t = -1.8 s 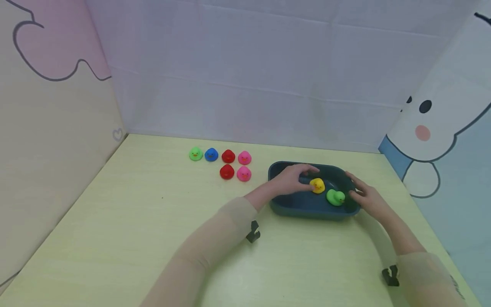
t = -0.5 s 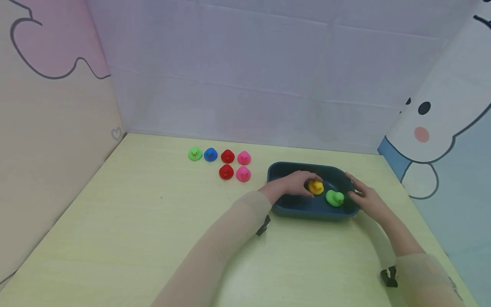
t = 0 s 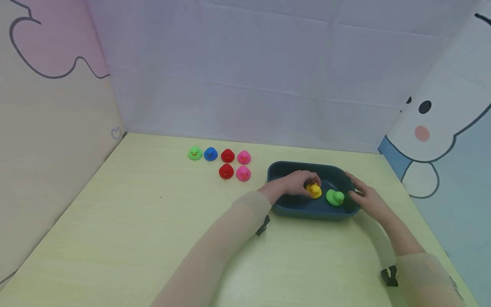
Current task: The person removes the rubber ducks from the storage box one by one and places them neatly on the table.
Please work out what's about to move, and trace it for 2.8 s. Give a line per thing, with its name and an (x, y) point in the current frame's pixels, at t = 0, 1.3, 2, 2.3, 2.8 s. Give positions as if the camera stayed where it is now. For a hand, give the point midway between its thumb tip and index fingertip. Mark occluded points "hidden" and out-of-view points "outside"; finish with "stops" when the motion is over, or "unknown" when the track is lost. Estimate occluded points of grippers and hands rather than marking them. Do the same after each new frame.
yellow rubber duck: (314, 190) (312, 184) (304, 176) (301, 172) (287, 160)
left hand: (315, 192) (313, 184) (307, 176) (303, 172) (288, 159)

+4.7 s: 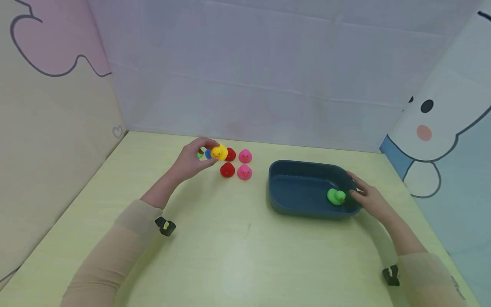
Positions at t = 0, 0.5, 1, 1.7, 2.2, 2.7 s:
yellow rubber duck: (219, 153) (212, 159) (210, 167) stops
left hand: (216, 152) (210, 159) (208, 166) (208, 169) (209, 165) (217, 161)

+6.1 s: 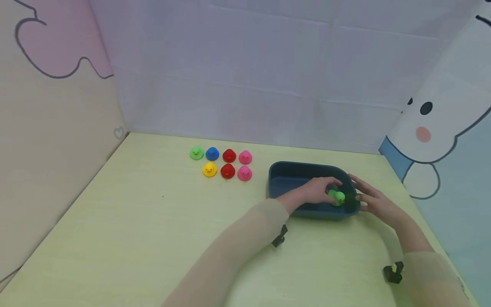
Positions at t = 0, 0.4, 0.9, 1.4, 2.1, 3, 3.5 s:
green rubber duck: (336, 198) (337, 198) (335, 200) (332, 202) (326, 192) (309, 175) (289, 173)
left hand: (339, 193) (340, 198) (338, 201) (336, 202) (330, 191) (311, 174) (293, 171)

